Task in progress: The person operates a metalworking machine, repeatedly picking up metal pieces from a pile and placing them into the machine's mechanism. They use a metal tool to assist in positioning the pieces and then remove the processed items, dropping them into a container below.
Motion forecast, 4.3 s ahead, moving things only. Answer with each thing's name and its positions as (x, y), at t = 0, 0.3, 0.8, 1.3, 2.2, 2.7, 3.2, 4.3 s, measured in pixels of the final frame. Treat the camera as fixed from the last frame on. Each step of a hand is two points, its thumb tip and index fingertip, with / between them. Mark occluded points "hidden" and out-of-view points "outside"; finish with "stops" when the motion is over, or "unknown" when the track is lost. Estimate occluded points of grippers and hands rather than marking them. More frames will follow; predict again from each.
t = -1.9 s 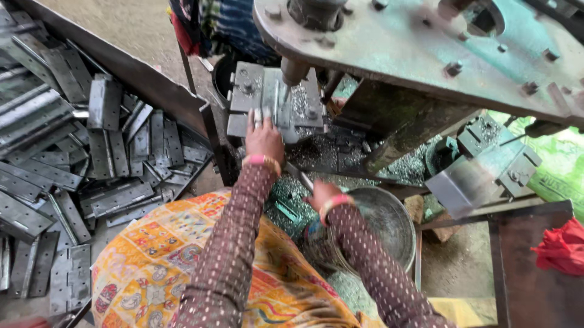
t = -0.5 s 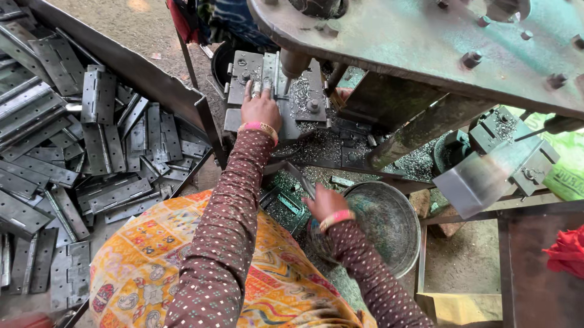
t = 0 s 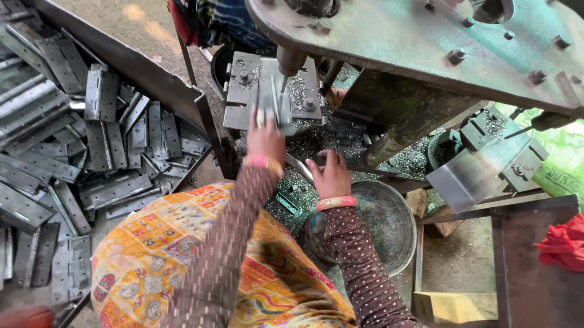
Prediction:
metal lever handle: (299, 168) (304, 171) (303, 172) (304, 171) (300, 171) (297, 178) (295, 176) (295, 189)
steel hinge: (274, 102) (290, 134) (273, 116) (276, 119) (274, 107) (271, 106) (267, 94) (270, 88)
left hand: (277, 136)/(273, 138) (286, 146)/(284, 139) (272, 121)/(271, 108) (287, 137)/(270, 125) (272, 131)/(269, 124) (267, 129)/(265, 119) (266, 118)/(261, 108) (267, 126)/(262, 121)
right hand: (308, 161)/(321, 158) (316, 159)/(330, 152) (315, 161)/(329, 153) (314, 163)/(326, 157) (301, 187)/(316, 185) (299, 194)/(314, 189) (296, 194)/(309, 190) (297, 207)/(307, 203)

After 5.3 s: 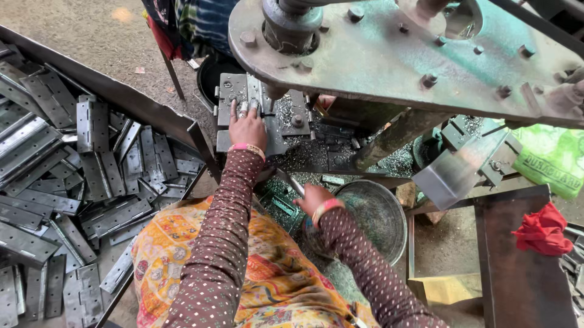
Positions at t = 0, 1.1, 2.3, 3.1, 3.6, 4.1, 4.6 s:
metal lever handle: (291, 182) (296, 190) (289, 176) (293, 186) (290, 185) (294, 198) (293, 187)
steel hinge: (103, 175) hidden (101, 199) (231, 145) (251, 144) (260, 131) (258, 132)
left hand: (263, 123)/(259, 127) (257, 135)/(255, 136) (119, 206)/(105, 204) (221, 155)/(205, 147) (259, 162)/(243, 154) (264, 146)/(255, 133) (264, 153)/(257, 145)
right hand: (297, 201)/(309, 196) (295, 205)/(309, 205) (297, 192)/(310, 188) (293, 200)/(309, 197) (290, 200)/(305, 194) (295, 214)/(306, 213) (295, 204)/(308, 199)

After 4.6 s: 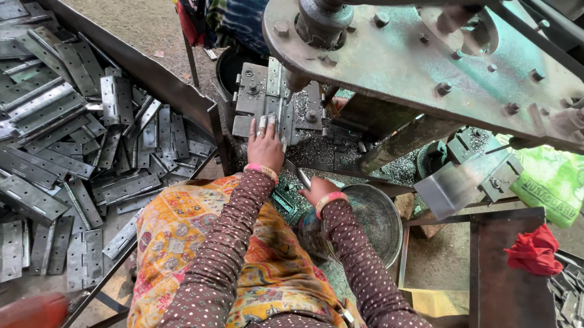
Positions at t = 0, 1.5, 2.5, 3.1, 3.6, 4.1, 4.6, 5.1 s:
metal lever handle: (301, 177) (297, 193) (301, 171) (304, 172) (302, 170) (300, 181) (302, 175) (301, 187)
steel hinge: (278, 117) (281, 103) (279, 93) (292, 123) (271, 118) (283, 114) (284, 116) (284, 106)
left hand: (281, 138)/(274, 129) (285, 124)/(279, 122) (280, 120)/(273, 121) (292, 138)/(288, 139) (279, 138)/(258, 115) (285, 137)/(279, 125) (286, 135)/(276, 125) (286, 130)/(275, 119)
right hand: (302, 192)/(314, 190) (300, 208)/(308, 206) (308, 171)/(324, 166) (317, 164)/(330, 158) (308, 176)/(319, 173) (301, 198)/(312, 195) (306, 192)/(316, 189) (304, 203)/(312, 200)

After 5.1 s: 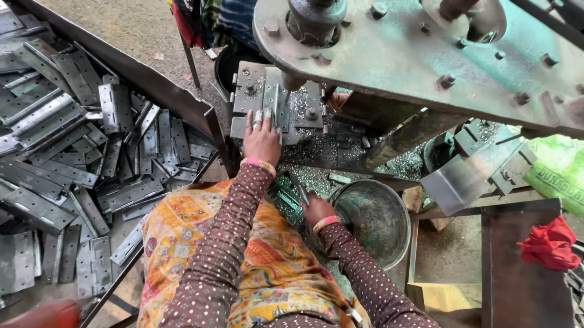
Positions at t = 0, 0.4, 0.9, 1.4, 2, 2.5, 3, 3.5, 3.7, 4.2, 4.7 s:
metal lever handle: (298, 187) (298, 181) (302, 172) (306, 182) (313, 169) (309, 165) (312, 164) (312, 162) (313, 162) (313, 166) (313, 168)
steel hinge: (276, 107) (274, 90) (276, 84) (271, 80) (275, 85) stops
left hand: (279, 130)/(268, 119) (283, 115)/(276, 108) (277, 116)/(271, 119) (276, 116)/(272, 115) (107, 179)/(77, 186) (93, 186)/(70, 183) (107, 196)/(79, 198) (102, 213)/(74, 218) (120, 211)/(106, 206) (140, 222)/(136, 214) (131, 230)/(128, 218)
right hand: (302, 203)/(311, 199) (300, 197)/(310, 197) (303, 189)/(314, 183) (304, 196)/(314, 193) (316, 186)/(326, 176) (314, 182)/(324, 177) (316, 181)/(327, 176) (317, 179)/(329, 176) (317, 180)/(329, 176) (316, 183)/(329, 180) (315, 186)/(328, 182)

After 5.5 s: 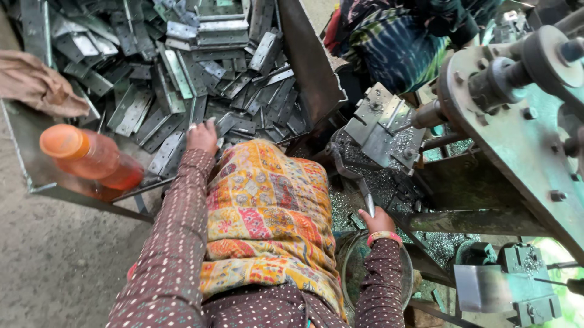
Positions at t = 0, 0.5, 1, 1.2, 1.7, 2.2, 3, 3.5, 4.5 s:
metal lever handle: (366, 194) (362, 199) (357, 200) (356, 200) (357, 200) (356, 199) (354, 198) stops
steel hinge: (208, 132) (220, 114) (358, 135) (346, 141) (352, 130) (354, 127) (370, 126) (358, 134) (379, 138)
left hand: (213, 139)/(210, 120) (221, 120)/(220, 116) (350, 151)/(347, 131) (345, 146)/(341, 139) (351, 140)/(345, 127) (347, 134)/(342, 122) (360, 131)/(355, 110) (357, 145)/(345, 123) (371, 153)/(366, 147)
right hand: (361, 210)/(371, 213) (355, 213)/(366, 217) (351, 211)/(361, 216) (350, 209)/(360, 215) (349, 210)/(359, 216) (349, 210)/(358, 217) (348, 211)/(357, 217) (347, 210)/(358, 215) (346, 216)/(352, 220)

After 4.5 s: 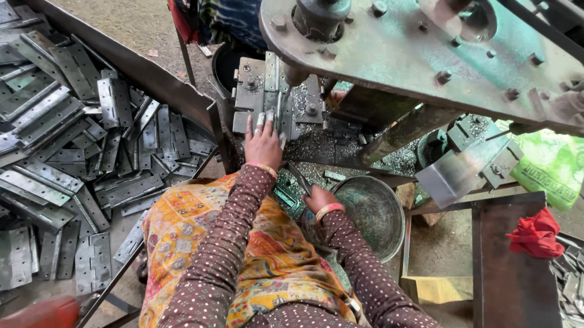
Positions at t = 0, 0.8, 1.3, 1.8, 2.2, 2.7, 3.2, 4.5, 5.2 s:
metal lever handle: (299, 179) (304, 170) (299, 181) (299, 180) (304, 173) (300, 166) (301, 183) (307, 170) (308, 169)
steel hinge: (277, 114) (280, 102) (280, 97) (278, 86) (281, 83) (278, 81) (279, 82) (267, 117) (283, 126)
left hand: (280, 134)/(274, 129) (284, 128)/(275, 118) (284, 126)/(274, 119) (281, 120)/(276, 113) (282, 110)/(276, 106) (276, 107)/(269, 107) (278, 106)/(271, 104) (267, 125)/(250, 108) (298, 146)/(277, 134)
right hand: (304, 196)/(313, 194) (308, 189)/(319, 186) (303, 197)/(313, 195) (302, 197)/(310, 194) (306, 191)/(314, 190) (303, 184)/(314, 180) (301, 196)/(310, 194) (319, 161)/(332, 157) (313, 165)/(324, 162)

